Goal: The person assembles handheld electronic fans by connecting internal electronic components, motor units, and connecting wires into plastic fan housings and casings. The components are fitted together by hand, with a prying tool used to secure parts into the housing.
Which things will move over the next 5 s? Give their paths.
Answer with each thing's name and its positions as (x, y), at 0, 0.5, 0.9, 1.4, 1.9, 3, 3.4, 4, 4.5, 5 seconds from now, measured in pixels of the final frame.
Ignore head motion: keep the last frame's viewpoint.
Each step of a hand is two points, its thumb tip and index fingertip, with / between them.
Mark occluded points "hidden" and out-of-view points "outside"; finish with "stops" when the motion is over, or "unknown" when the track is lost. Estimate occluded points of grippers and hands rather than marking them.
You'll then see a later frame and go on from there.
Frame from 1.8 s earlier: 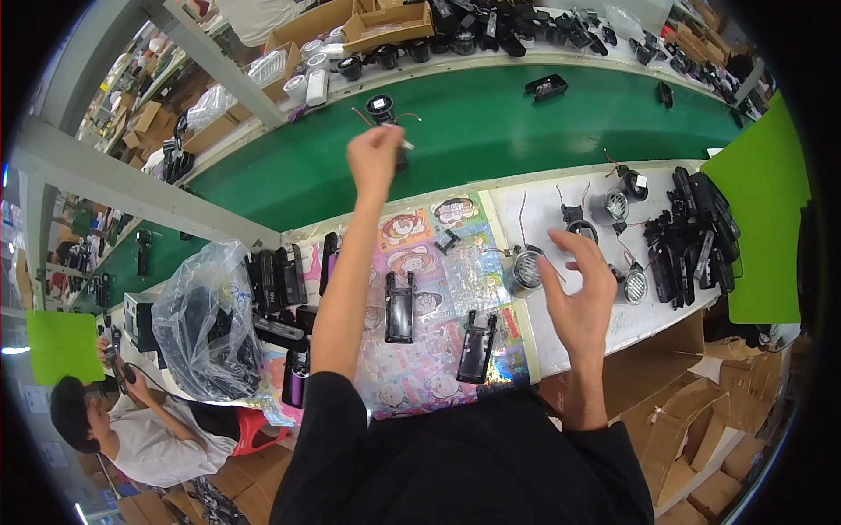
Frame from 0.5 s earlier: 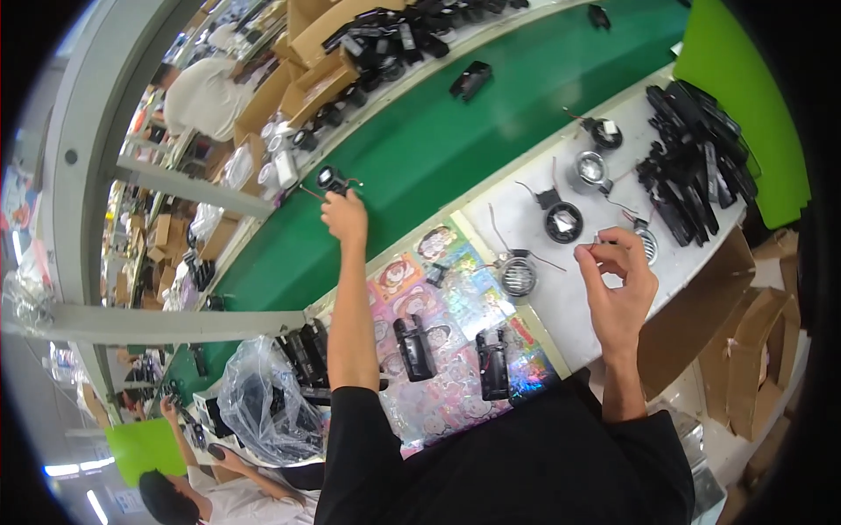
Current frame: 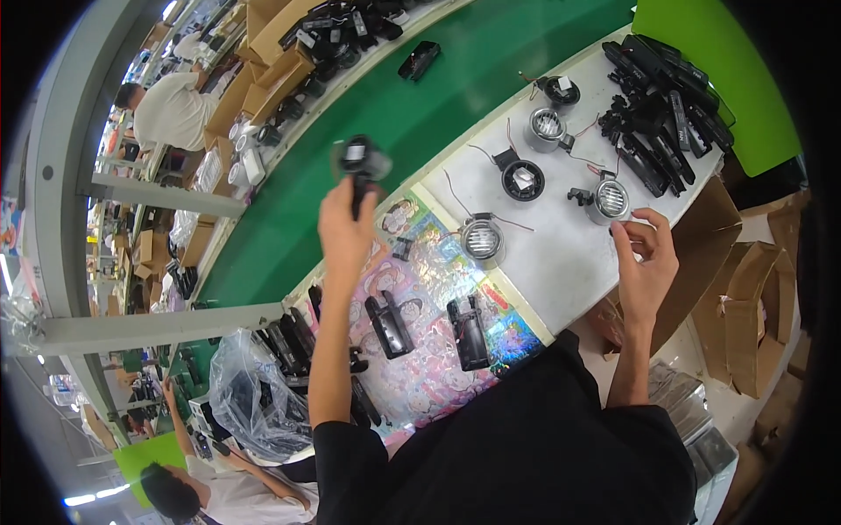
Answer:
small component with red wire: (616, 226) (565, 233) (562, 238) stops
round black fan head: (359, 156) (440, 176) (426, 188) (571, 105) (645, 236) (347, 351) (366, 340) (313, 179) (320, 125) (291, 145)
black fan handle casing: (359, 197) (431, 211) (431, 226) (422, 239) stops
black fan handle casing: (419, 60) (419, 60) (419, 60) (419, 60) (363, 81) (433, 372) (422, 372) (337, 242) (340, 155) (315, 171)
left hand: (369, 194)/(350, 178) (442, 216)/(419, 184) (440, 233)/(412, 201) (394, 93)/(357, 80) (346, 81)/(337, 77) (421, 339)/(431, 313) (418, 335)/(407, 313) (322, 184)/(331, 183) (324, 137)/(321, 146) (310, 156)/(301, 164)
right hand: (619, 225)/(634, 213) (563, 247)/(571, 229) (437, 190)/(426, 159) (576, 178)/(563, 97) (662, 261)/(636, 210) (417, 346)/(376, 265) (425, 332)/(395, 256) (522, 246)/(537, 201) (567, 264)/(574, 245) (562, 247)/(569, 237)

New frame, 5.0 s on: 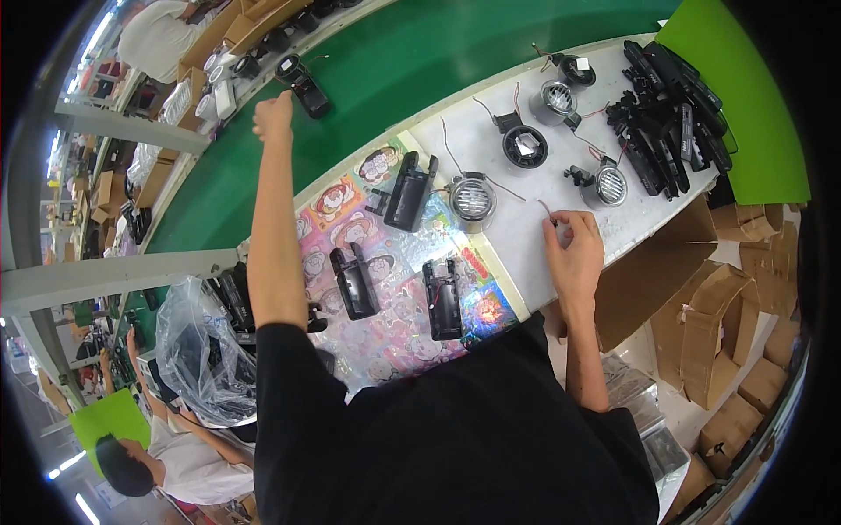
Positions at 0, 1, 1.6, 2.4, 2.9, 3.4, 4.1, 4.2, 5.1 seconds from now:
small component with red wire: (552, 219) (466, 218) hidden hidden hidden hidden hidden hidden hidden
black fan handle casing: (409, 193) (437, 221) (464, 144) outside hidden hidden hidden hidden hidden
left hand: (279, 93)/(268, 102) (455, 241)/(409, 206) (433, 222)/(388, 155) (440, 99)/(434, 95) (444, 95)/(435, 89) (416, 108)/(411, 100) (227, 353)/(221, 342) (227, 357)/(219, 347) (189, 389)/(183, 382)
right hand: (547, 224)/(556, 215) (479, 223)/(471, 210) (476, 156)/(470, 137) outside outside (439, 48)/(416, 31) (441, 326)/(419, 316) (447, 320)/(428, 308) (456, 295)/(438, 280)

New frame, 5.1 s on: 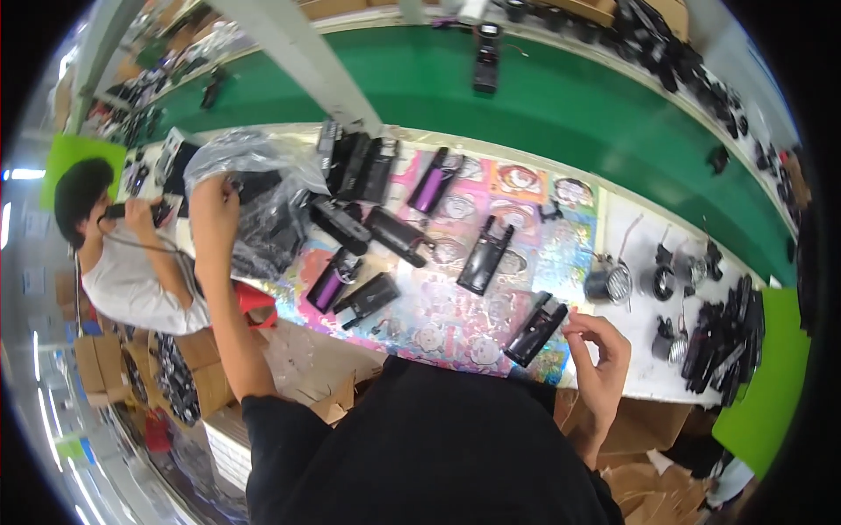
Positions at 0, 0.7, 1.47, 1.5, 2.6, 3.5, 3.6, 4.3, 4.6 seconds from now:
round fan head with silver grille: (608, 285) (608, 285) (605, 289) (607, 297) (546, 327) (600, 340) (599, 340) (667, 366) (668, 312)
small black hinge bracket: (233, 186) (556, 318) (638, 357) (639, 359) (563, 297) (622, 326) (619, 323) (662, 333) (633, 310)
black fan handle casing: (717, 159) (717, 159) (717, 159) (717, 159) (717, 159) (717, 159) (717, 159) (651, 77) (546, 329)
left hand: (231, 190)/(231, 179) (552, 326)/(562, 305) (599, 310)/(613, 268) (600, 313)/(613, 267) (554, 306)/(560, 293) (688, 157)/(672, 121) (691, 164)/(676, 122) (670, 53)/(676, 63) (578, 278)/(591, 280)
right hand: (573, 337)/(574, 317) (561, 337)/(574, 309) (640, 360)/(649, 344) (641, 359)/(650, 343) (565, 303)/(587, 264) (581, 332)/(621, 337) (582, 330)/(618, 335) (668, 384)/(681, 337) (675, 331)/(681, 282)

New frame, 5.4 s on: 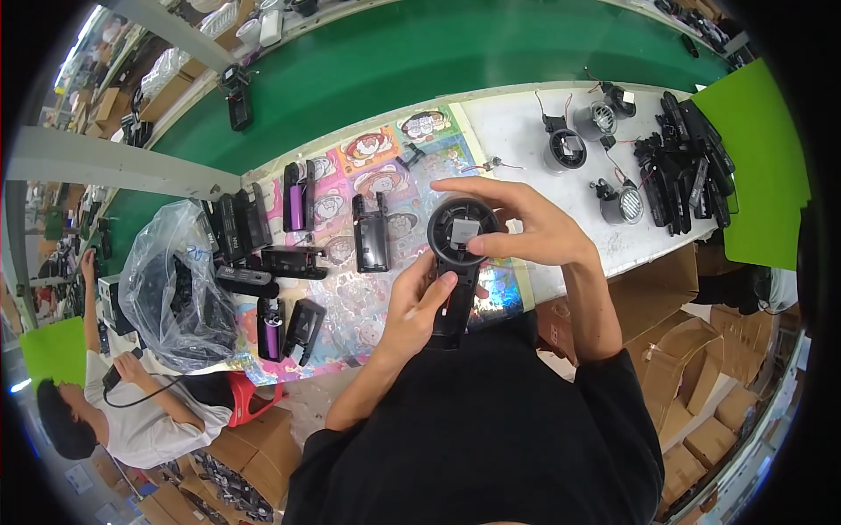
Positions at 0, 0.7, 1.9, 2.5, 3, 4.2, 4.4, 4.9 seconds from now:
small component with red wire: (494, 163) (494, 163) (494, 163) (467, 164) (482, 180) hidden hidden hidden
round fan head with silver grille: (463, 231) (444, 197) (391, 12) (375, 17) stops
black fan handle casing: (452, 308) (451, 279) (396, 49) (382, 53) stops
round black fan head: (566, 148) (566, 148) (566, 148) (566, 148) (566, 148) (566, 148) (562, 158) (541, 212)
left hand: (452, 271)/(465, 247) (435, 239)/(431, 220) (385, 28)/(366, 32) (306, 198)/(309, 187) (193, 265)/(201, 248) (443, 252)/(420, 218) (483, 269)/(442, 214) (482, 277)/(464, 229)
right hand: (474, 250)/(441, 189) (447, 240)/(456, 186) (525, 198)/(516, 173) (484, 174)/(479, 162) (493, 180)/(493, 174) (549, 166)/(600, 144) (539, 174)/(575, 147) (573, 232)/(541, 178)

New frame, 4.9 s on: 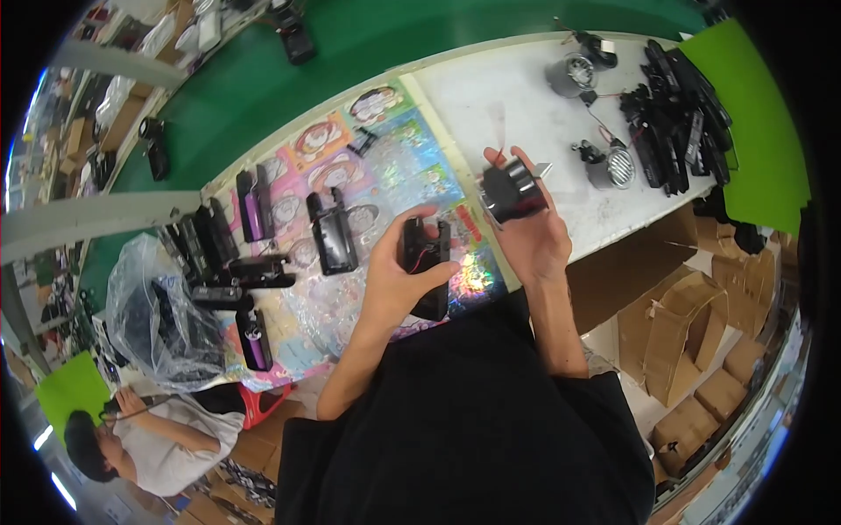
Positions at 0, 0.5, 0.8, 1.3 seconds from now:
round black fan head: (513, 189) (449, 190) (424, 197) (417, 214)
black fan handle casing: (427, 265) (418, 284) (421, 289) (417, 293)
left hand: (456, 266)/(431, 214) (402, 249)/(423, 232) (407, 255)/(425, 234) (418, 261)/(415, 235)
right hand: (552, 211)/(512, 147) (438, 228)/(430, 159) (422, 242)/(408, 167) (424, 256)/(388, 173)

